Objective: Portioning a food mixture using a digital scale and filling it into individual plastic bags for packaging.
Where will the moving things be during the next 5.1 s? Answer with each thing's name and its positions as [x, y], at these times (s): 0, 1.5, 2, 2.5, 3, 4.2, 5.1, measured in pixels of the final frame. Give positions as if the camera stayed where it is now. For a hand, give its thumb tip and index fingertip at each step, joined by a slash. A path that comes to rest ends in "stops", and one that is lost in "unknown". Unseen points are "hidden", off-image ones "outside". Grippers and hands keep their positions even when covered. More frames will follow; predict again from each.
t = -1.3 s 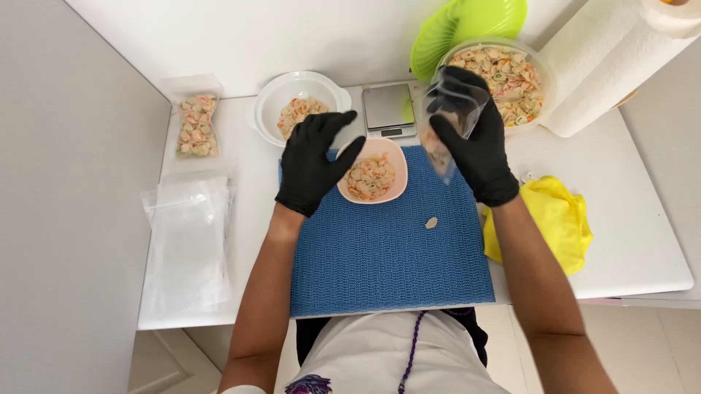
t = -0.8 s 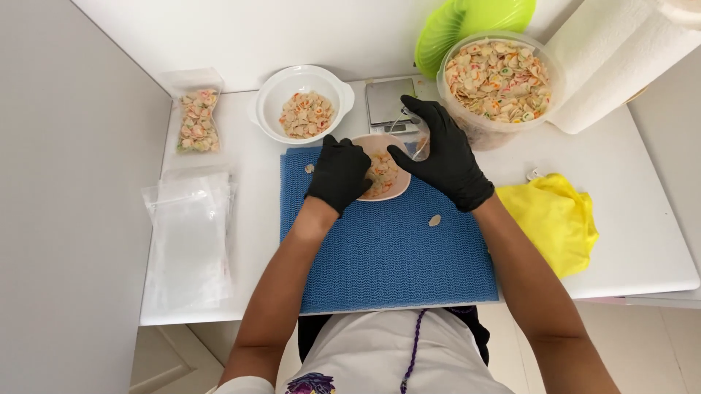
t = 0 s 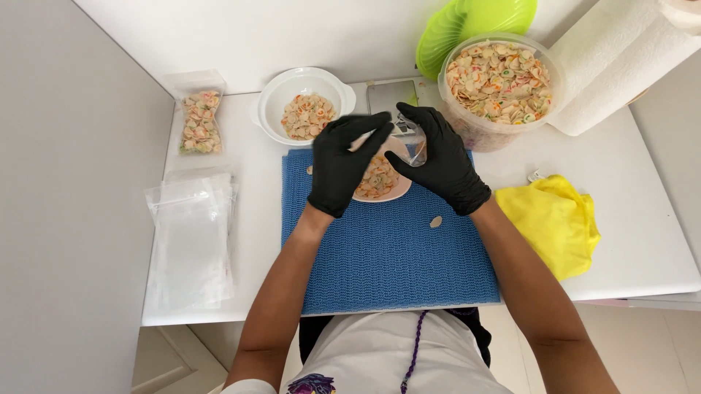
left hand: [387, 125]/[387, 108] [365, 127]/[368, 101] [377, 173]/[378, 160] [377, 163]/[374, 147] [374, 152]/[373, 143] [386, 137]/[380, 121] [375, 173]/[374, 158]

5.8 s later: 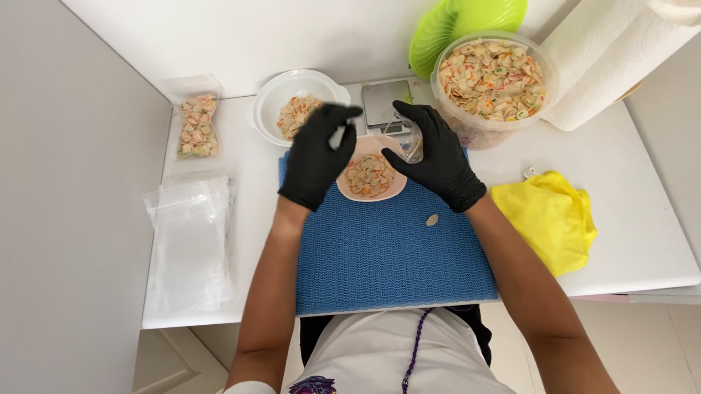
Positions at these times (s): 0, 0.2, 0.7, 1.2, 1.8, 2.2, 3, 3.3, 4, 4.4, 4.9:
left hand: [353, 124]/[361, 108] [380, 169]/[378, 155] [363, 141]/[367, 132] [371, 125]/[366, 118] [377, 170]/[376, 157] [367, 148]/[372, 138] [379, 126]/[390, 107] [376, 166]/[379, 150] [357, 139]/[363, 129] [365, 132]/[369, 93] [371, 178]/[379, 158]
right hand: [376, 155]/[403, 103] [377, 156]/[403, 102] [374, 156]/[402, 102] [374, 157]/[403, 102] [374, 160]/[402, 104] [373, 159]/[401, 104] [373, 161]/[402, 105] [374, 161]/[404, 105] [370, 162]/[401, 103] [375, 169]/[400, 105] [377, 153]/[400, 104]

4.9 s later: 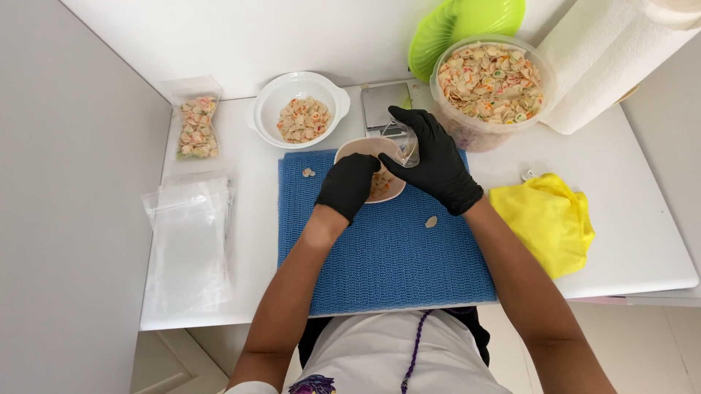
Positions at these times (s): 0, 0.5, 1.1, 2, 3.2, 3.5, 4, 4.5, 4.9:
left hand: [370, 181]/[378, 161] [361, 146]/[365, 136] [367, 158]/[368, 148] [358, 153]/[361, 147] [369, 172]/[370, 157] [361, 163]/[363, 150] [381, 132]/[373, 113] [376, 172]/[379, 157] [371, 172]/[368, 166]

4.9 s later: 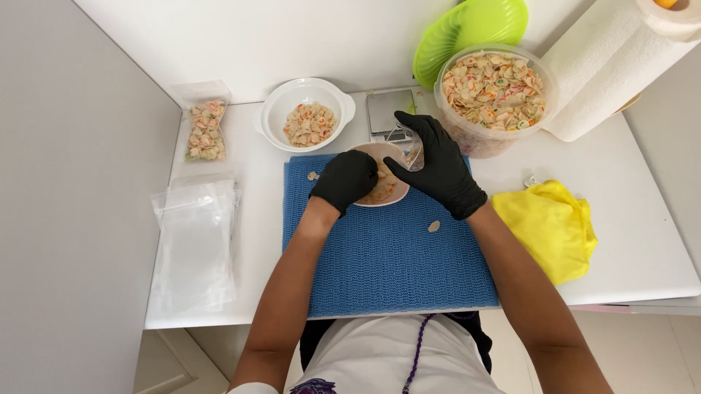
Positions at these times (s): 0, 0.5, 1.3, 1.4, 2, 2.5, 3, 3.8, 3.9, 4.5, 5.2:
left hand: [376, 176]/[373, 170] [384, 138]/[393, 129] [377, 177]/[379, 166] [374, 167]/[377, 161] [363, 132]/[366, 119] [374, 148]/[371, 137] [379, 182]/[378, 167] [365, 157]/[367, 146] [367, 179]/[372, 158] [374, 140]/[374, 128] [381, 181]/[380, 157]
right hand: [383, 151]/[402, 104] [379, 149]/[400, 100] [380, 147]/[403, 98] [379, 146]/[402, 98] [376, 147]/[400, 97] [378, 149]/[404, 100] [385, 183]/[392, 117] [389, 180]/[394, 115] [388, 182]/[395, 115] [387, 183]/[394, 117] [390, 176]/[399, 114]

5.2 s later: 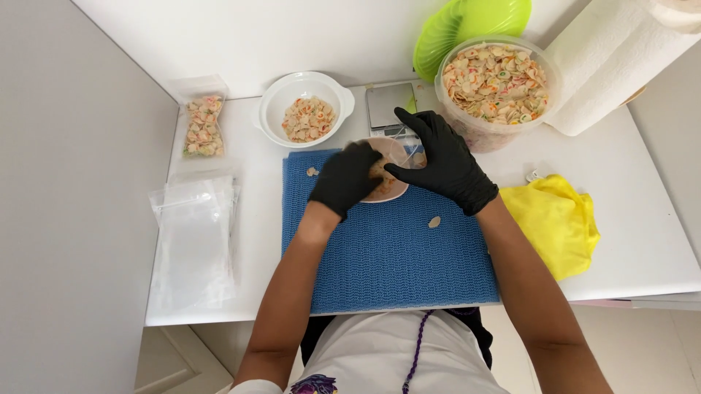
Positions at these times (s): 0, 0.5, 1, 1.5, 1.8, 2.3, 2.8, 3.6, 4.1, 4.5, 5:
left hand: [379, 178]/[378, 154] [338, 164]/[333, 147] [354, 164]/[351, 152] [362, 175]/[362, 169] [359, 145]/[357, 135] [374, 177]/[370, 159] [358, 154]/[357, 141] [350, 149]/[358, 136] [366, 169]/[368, 164] [355, 159]/[358, 146] [363, 129]/[361, 109]
right hand: [388, 173]/[397, 110] [378, 176]/[387, 114] [377, 183]/[385, 120] [373, 179]/[388, 120] [372, 180]/[388, 123] [378, 180]/[386, 120] stops

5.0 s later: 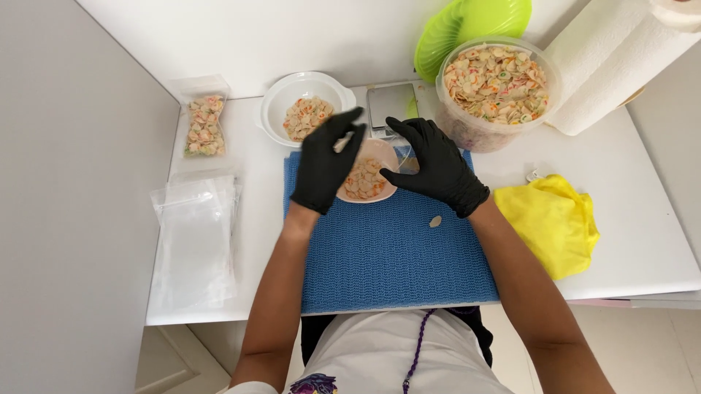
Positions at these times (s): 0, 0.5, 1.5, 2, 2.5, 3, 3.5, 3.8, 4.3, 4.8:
left hand: [366, 127]/[364, 107] [368, 176]/[371, 162] [373, 176]/[369, 164] [357, 163]/[357, 151] [357, 132]/[359, 120] [369, 173]/[369, 165] [375, 174]/[372, 167] [363, 168]/[363, 161] [381, 141]/[382, 127] [366, 179]/[366, 164]

